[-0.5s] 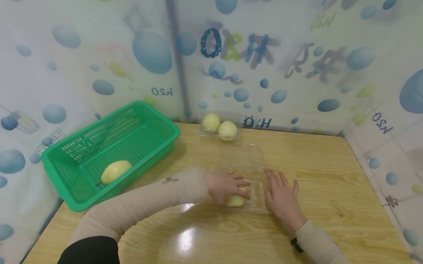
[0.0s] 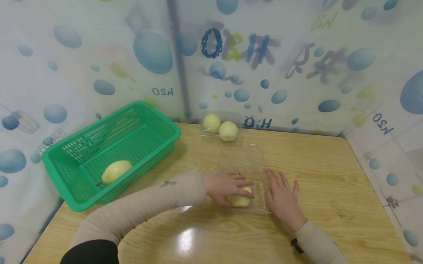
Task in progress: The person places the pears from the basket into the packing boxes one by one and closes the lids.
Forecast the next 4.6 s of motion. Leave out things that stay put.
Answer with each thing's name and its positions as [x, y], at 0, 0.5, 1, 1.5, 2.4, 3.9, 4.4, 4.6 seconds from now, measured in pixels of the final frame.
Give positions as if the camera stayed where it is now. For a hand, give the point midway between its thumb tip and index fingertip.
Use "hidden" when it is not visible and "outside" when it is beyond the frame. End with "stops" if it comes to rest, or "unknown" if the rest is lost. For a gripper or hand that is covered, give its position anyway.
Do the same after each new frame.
left hand: [239, 202] [241, 197] [228, 187] [226, 185] [244, 195] [234, 195] [231, 192] [230, 191]

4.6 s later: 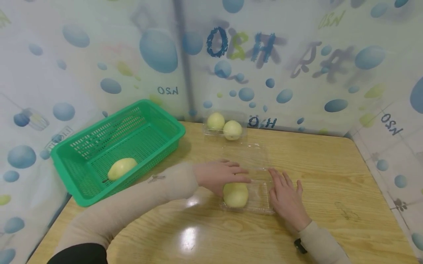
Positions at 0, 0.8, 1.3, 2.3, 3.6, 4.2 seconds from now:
left hand: [234, 190] [219, 171] [205, 160] [176, 137] [131, 140] [122, 153]

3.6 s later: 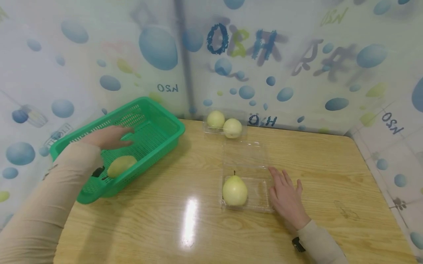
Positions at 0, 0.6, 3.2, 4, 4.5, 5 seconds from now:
yellow pear: [122, 166] [122, 166] hidden [130, 142] [137, 139] [147, 138]
left hand: [131, 138] [122, 151] unknown

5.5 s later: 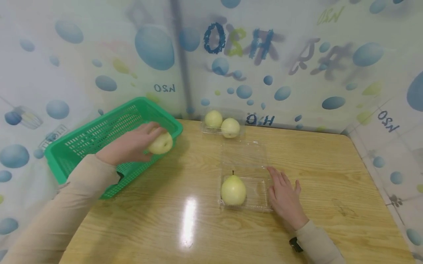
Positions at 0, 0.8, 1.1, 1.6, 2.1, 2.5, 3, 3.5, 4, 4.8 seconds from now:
yellow pear: [159, 143] [185, 153] [194, 157] [204, 162] [217, 168] [228, 171] [242, 177] [257, 185] [260, 190] [259, 195]
left hand: [155, 145] [181, 153] [190, 159] [199, 164] [212, 169] [222, 171] [236, 177] [253, 184] [259, 189] [258, 200]

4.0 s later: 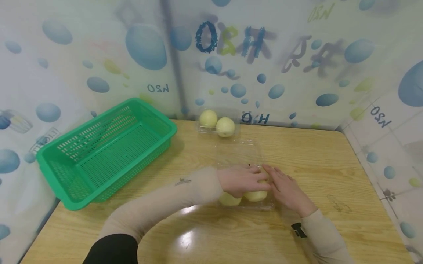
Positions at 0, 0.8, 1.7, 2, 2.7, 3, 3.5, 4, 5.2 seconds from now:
left hand: [254, 188] [253, 199] [251, 202] [251, 203] [240, 178] [227, 168] [210, 158] [206, 154] [213, 152]

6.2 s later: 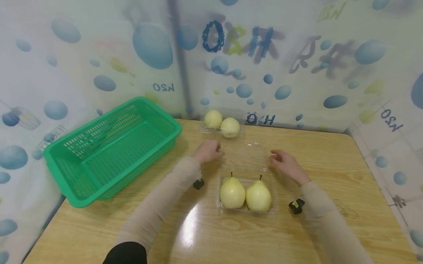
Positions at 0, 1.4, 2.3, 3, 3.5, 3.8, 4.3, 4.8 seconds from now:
left hand: [219, 152] [221, 149] [218, 139] [218, 135] [218, 134] [219, 136] [218, 140] [217, 147]
right hand: [268, 154] [271, 156] [271, 150] [272, 148] [273, 148] [274, 149] [274, 153] [276, 160]

